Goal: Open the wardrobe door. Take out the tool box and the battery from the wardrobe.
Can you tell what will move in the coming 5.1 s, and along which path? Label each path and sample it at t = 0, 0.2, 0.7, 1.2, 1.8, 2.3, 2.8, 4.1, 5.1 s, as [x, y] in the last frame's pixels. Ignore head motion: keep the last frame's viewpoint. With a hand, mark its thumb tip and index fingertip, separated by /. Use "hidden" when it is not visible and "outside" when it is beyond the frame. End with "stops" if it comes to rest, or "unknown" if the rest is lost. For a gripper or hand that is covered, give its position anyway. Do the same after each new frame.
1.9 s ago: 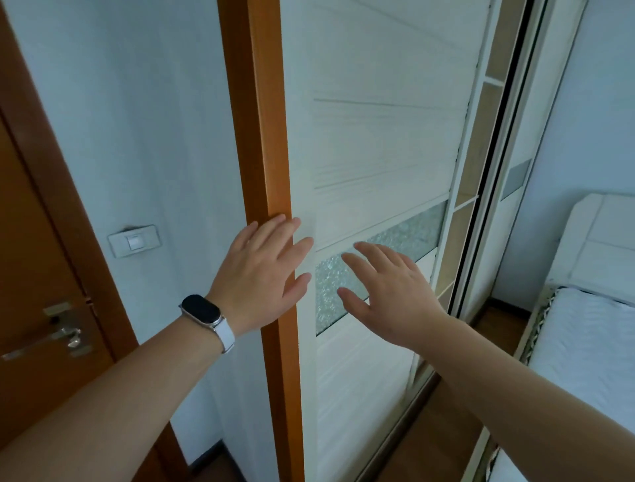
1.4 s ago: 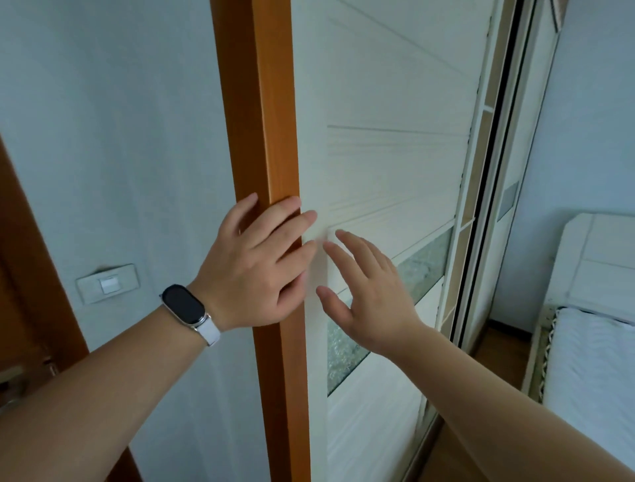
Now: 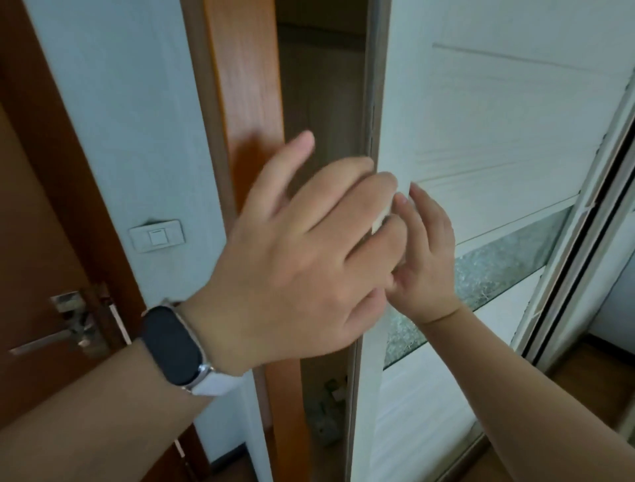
white sliding wardrobe door: [486, 263] [514, 258] [522, 253] [553, 226] [587, 205] [599, 198] [550, 450] stops
left hand: [378, 244]/[373, 214] [452, 221]/[459, 175] [436, 194]/[423, 129] [497, 179]/[488, 124] [544, 171]/[544, 127] [570, 168]/[566, 125] [556, 183]/[564, 148] [377, 304]/[364, 299] [354, 406]/[341, 403]
right hand: [371, 239]/[399, 193] [401, 231]/[415, 205] [401, 266]/[447, 220] [457, 243]/[479, 210] [509, 222]/[537, 193] [534, 214]/[557, 190] [554, 206]/[576, 183] [404, 295]/[396, 289] [372, 387]/[371, 380]

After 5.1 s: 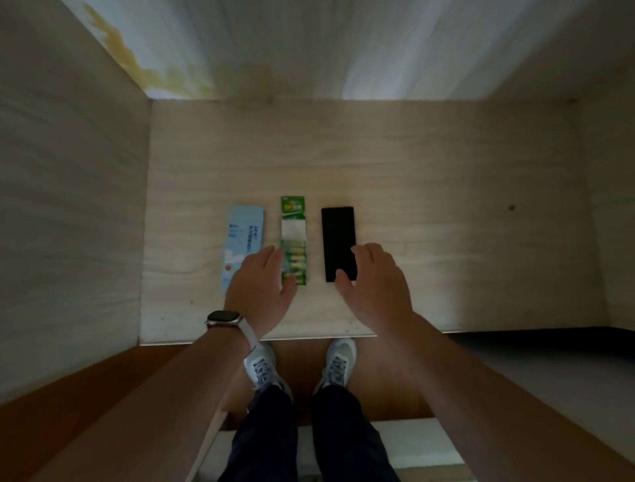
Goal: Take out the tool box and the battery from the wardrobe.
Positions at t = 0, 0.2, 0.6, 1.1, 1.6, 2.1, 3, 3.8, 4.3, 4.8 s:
light blue cardboard box: [243, 241] [243, 241] [240, 243] [250, 246] [251, 242] [274, 219] [268, 209] [272, 213] stops
black tool box sleeve: [338, 242] [338, 242] [338, 239] [336, 240] [254, 265] [241, 256] [237, 255] [251, 260] [249, 260] [247, 263]
left hand: [289, 275]/[277, 253] [280, 267]/[264, 251] [259, 269]/[226, 245] [257, 272]/[223, 245] [237, 276]/[235, 264] [227, 264]/[232, 258] [233, 264]/[221, 243] [248, 268]/[234, 247] stops
right hand: [339, 270]/[353, 251] [336, 270]/[351, 249] [322, 260]/[355, 234] [324, 268]/[350, 239] [248, 300]/[268, 256] [228, 275]/[258, 247] [235, 274]/[249, 248] [278, 266]/[308, 258] [280, 268]/[308, 255] [287, 265]/[304, 254]

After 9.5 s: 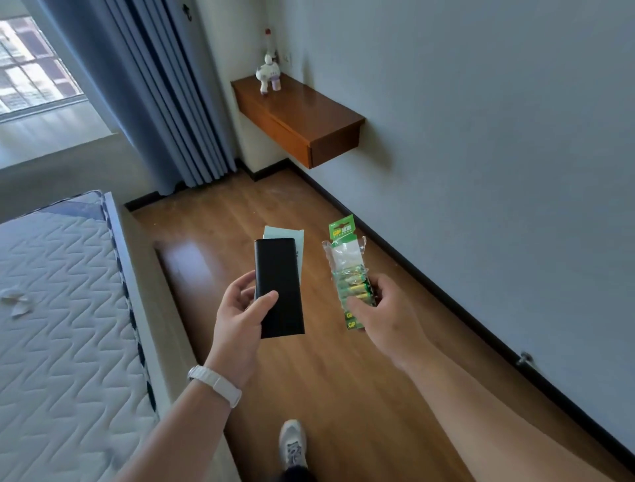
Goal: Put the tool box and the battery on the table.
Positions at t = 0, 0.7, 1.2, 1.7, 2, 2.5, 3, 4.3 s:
light blue cardboard box: [288, 235] [219, 110] [220, 86] [242, 58] [239, 53] [234, 36] [259, 54] [299, 91]
green battery pack: [349, 271] [251, 132] [251, 101] [266, 61] [264, 60] [251, 49] [267, 61] [302, 99]
black tool box sleeve: [280, 287] [215, 146] [216, 113] [237, 78] [235, 71] [227, 55] [248, 67] [286, 96]
left hand: [273, 293]/[261, 272] [209, 150]/[204, 138] [212, 116]/[207, 106] [234, 79]/[230, 73] [232, 72]/[228, 67] [223, 53]/[223, 51] [245, 63]/[246, 63] [283, 93]/[285, 93]
right hand: [346, 298]/[352, 288] [255, 153]/[259, 147] [253, 118]/[256, 114] [266, 74]/[270, 73] [264, 73]/[268, 71] [249, 57]/[255, 57] [264, 69]/[269, 68] [297, 105]/[300, 107]

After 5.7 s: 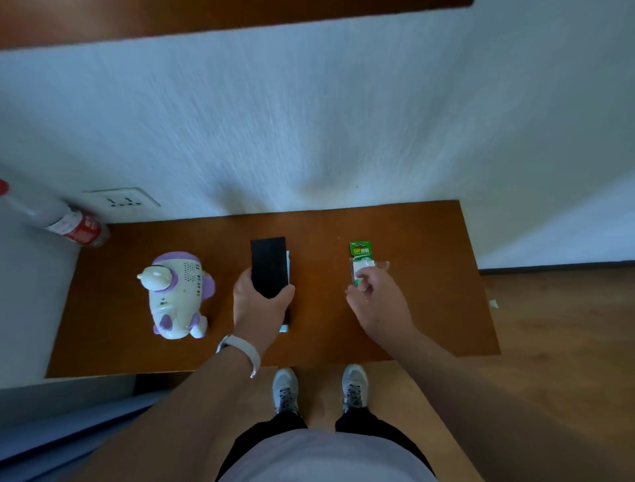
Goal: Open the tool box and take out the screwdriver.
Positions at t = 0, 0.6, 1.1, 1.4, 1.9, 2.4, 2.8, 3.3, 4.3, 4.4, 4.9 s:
green battery pack: [363, 270] [350, 328] stops
black tool box sleeve: [270, 273] [288, 255] [286, 264] [277, 270] [290, 274] [295, 271] [299, 274] [301, 280] [288, 234] [287, 236] [293, 249]
black tray of screwdriver bits: hidden hidden hidden hidden [275, 200] [289, 197] [292, 198] [292, 199] [252, 178] [251, 179] [254, 196]
left hand: [292, 285]/[262, 267] [285, 242]/[279, 238] [270, 242]/[284, 248] [261, 251]/[272, 250] [278, 253]/[285, 244] [278, 232]/[295, 238] [285, 237]/[298, 227] [278, 217]/[298, 224] [261, 204]/[269, 205] [257, 206]/[266, 205] [251, 208]/[265, 204]
right hand: [350, 285]/[354, 273] [312, 247]/[301, 262] [290, 258]/[289, 267] [280, 269]/[278, 269] [287, 247]/[282, 257] [292, 236]/[285, 255] [296, 237]/[288, 234] [296, 215]/[290, 231] [268, 278]/[295, 226] [268, 281]/[295, 224] [292, 294]/[308, 253]

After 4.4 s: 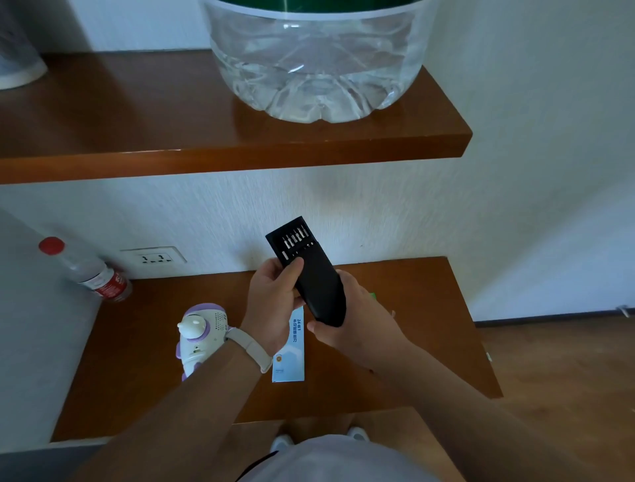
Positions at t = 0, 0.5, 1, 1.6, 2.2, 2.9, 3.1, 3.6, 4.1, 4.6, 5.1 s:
black tool box sleeve: [320, 285] [323, 297] [345, 295] [349, 304] [347, 313] [351, 325] [344, 324] [356, 328] [397, 343] [437, 336] [423, 334]
black tray of screwdriver bits: [293, 240] [291, 253] [315, 247] [318, 247] [311, 251] [314, 253] [312, 253] [323, 255] [330, 278] [350, 319] [355, 330]
left hand: [297, 261]/[302, 260] [289, 262]/[299, 260] [311, 254]/[321, 252] [312, 254]/[325, 254] [313, 267]/[325, 264] [318, 275]/[322, 263] [310, 269]/[315, 260] [322, 267]/[325, 259] [325, 278]/[327, 268] [346, 314]/[350, 308] [350, 328]/[352, 319]
right hand: [306, 323]/[327, 275] [323, 336]/[335, 300] [341, 329]/[356, 296] [350, 298]/[360, 311] [343, 307]/[348, 310] [336, 300]/[339, 298] [334, 304]/[336, 301] [354, 311]/[351, 305] [393, 329]/[400, 336] [428, 330]/[430, 329] [406, 329]/[415, 333]

